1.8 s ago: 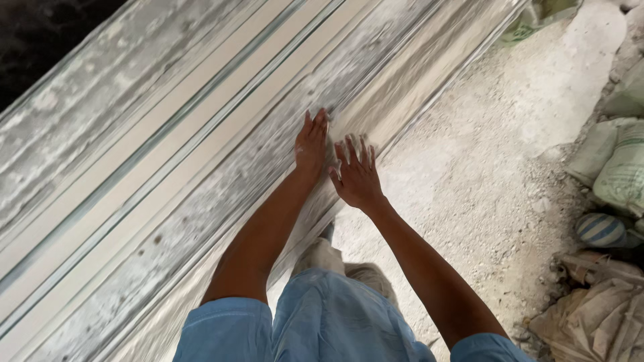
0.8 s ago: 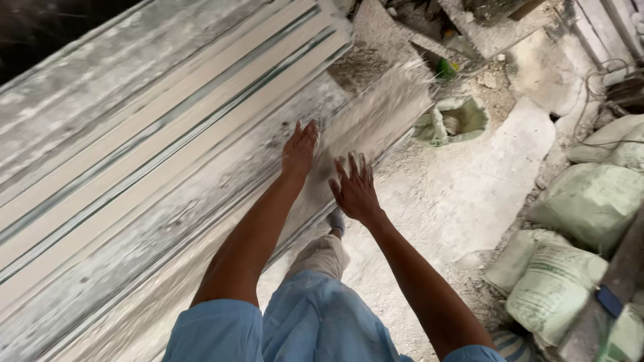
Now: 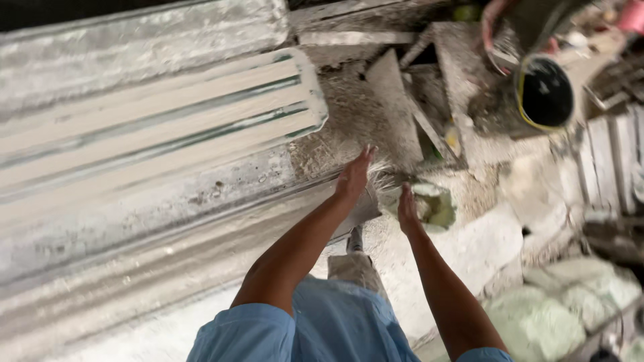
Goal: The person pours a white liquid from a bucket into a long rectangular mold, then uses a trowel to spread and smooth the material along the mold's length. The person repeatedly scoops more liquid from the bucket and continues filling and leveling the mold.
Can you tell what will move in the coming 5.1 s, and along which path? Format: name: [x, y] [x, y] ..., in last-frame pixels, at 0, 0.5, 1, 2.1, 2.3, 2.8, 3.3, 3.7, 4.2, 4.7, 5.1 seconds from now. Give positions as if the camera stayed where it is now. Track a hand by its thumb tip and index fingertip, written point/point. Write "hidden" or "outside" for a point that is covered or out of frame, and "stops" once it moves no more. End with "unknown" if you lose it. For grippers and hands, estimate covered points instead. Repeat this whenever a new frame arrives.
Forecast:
left hand: [350, 176]/[367, 156] [332, 204]/[337, 195] [214, 212]/[200, 200] [317, 216]/[318, 185] [315, 211]/[312, 180] [293, 199]/[294, 199] [245, 215]/[232, 211] [291, 216]/[276, 200] [275, 225]/[265, 212] [299, 253]/[293, 246] [288, 253]/[277, 239]
right hand: [402, 185]/[402, 177] [338, 193]/[334, 192] [298, 194]/[297, 191] [325, 180]/[319, 177] [325, 184]/[321, 180] [333, 185]/[330, 180] [293, 200]/[288, 188] [301, 188]/[297, 177] [294, 192]/[277, 186] [284, 219]/[265, 195] [285, 212]/[265, 188]

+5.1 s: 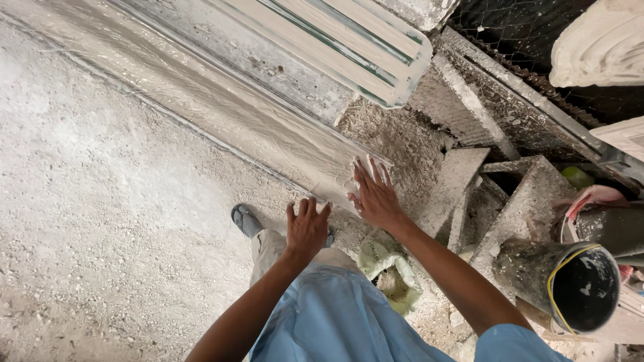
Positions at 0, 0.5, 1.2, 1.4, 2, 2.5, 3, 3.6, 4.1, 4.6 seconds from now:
left hand: [323, 221]/[328, 204] [304, 190]/[305, 185] [267, 158]/[259, 145] [241, 131]/[232, 119] [127, 49]/[118, 36] [68, 4]/outside outside outside outside outside
right hand: [351, 193]/[357, 164] [349, 212]/[353, 179] [266, 142]/[260, 111] [241, 114]/[234, 84] [135, 35]/[123, 2] outside outside outside outside outside

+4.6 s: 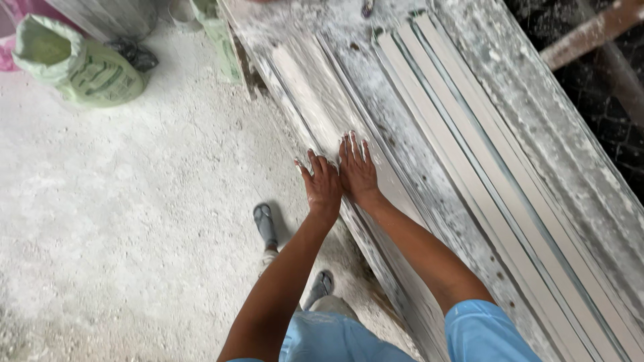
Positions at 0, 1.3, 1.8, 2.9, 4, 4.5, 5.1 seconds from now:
left hand: [331, 184]/[325, 162] [256, 40]/[259, 28] [278, 94]/[278, 80] outside outside outside outside
right hand: [337, 165]/[344, 139] [285, 35]/[308, 32] [320, 110]/[342, 98] outside outside outside outside

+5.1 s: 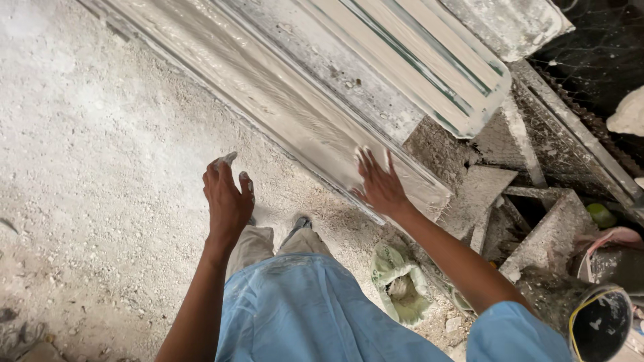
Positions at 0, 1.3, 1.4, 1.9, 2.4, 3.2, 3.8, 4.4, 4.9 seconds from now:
left hand: [245, 176]/[234, 155] outside outside outside outside outside outside outside outside
right hand: [351, 188]/[361, 154] outside outside outside outside outside outside outside outside

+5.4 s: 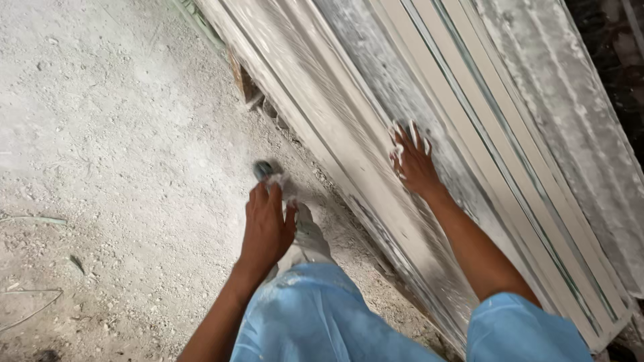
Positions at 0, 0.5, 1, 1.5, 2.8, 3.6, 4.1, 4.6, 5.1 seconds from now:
left hand: [294, 203]/[282, 178] [380, 325]/[376, 306] outside outside outside [253, 314]/[236, 298] [155, 161]/[133, 141] outside outside
right hand: [394, 155]/[392, 135] [452, 270]/[453, 249] [474, 346]/[477, 327] outside/[512, 357] [430, 331]/[449, 309] [343, 195]/[361, 168] [261, 62]/[281, 35] outside outside

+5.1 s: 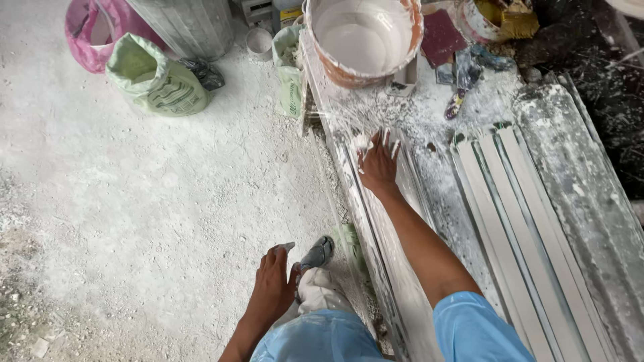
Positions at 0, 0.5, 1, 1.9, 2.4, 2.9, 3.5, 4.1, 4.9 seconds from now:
short green string loop: hidden hidden hidden hidden hidden outside hidden outside [386, 153]
left hand: [298, 263]/[290, 243] [299, 177]/[295, 159] [369, 166]/[376, 153] [464, 302]/[480, 292] outside/[534, 357] [505, 358]/[518, 345] outside/[507, 359] outside [384, 145]/[385, 147]
right hand: [361, 153]/[380, 132] [406, 104]/[397, 107] [415, 217]/[422, 215] outside outside outside unknown

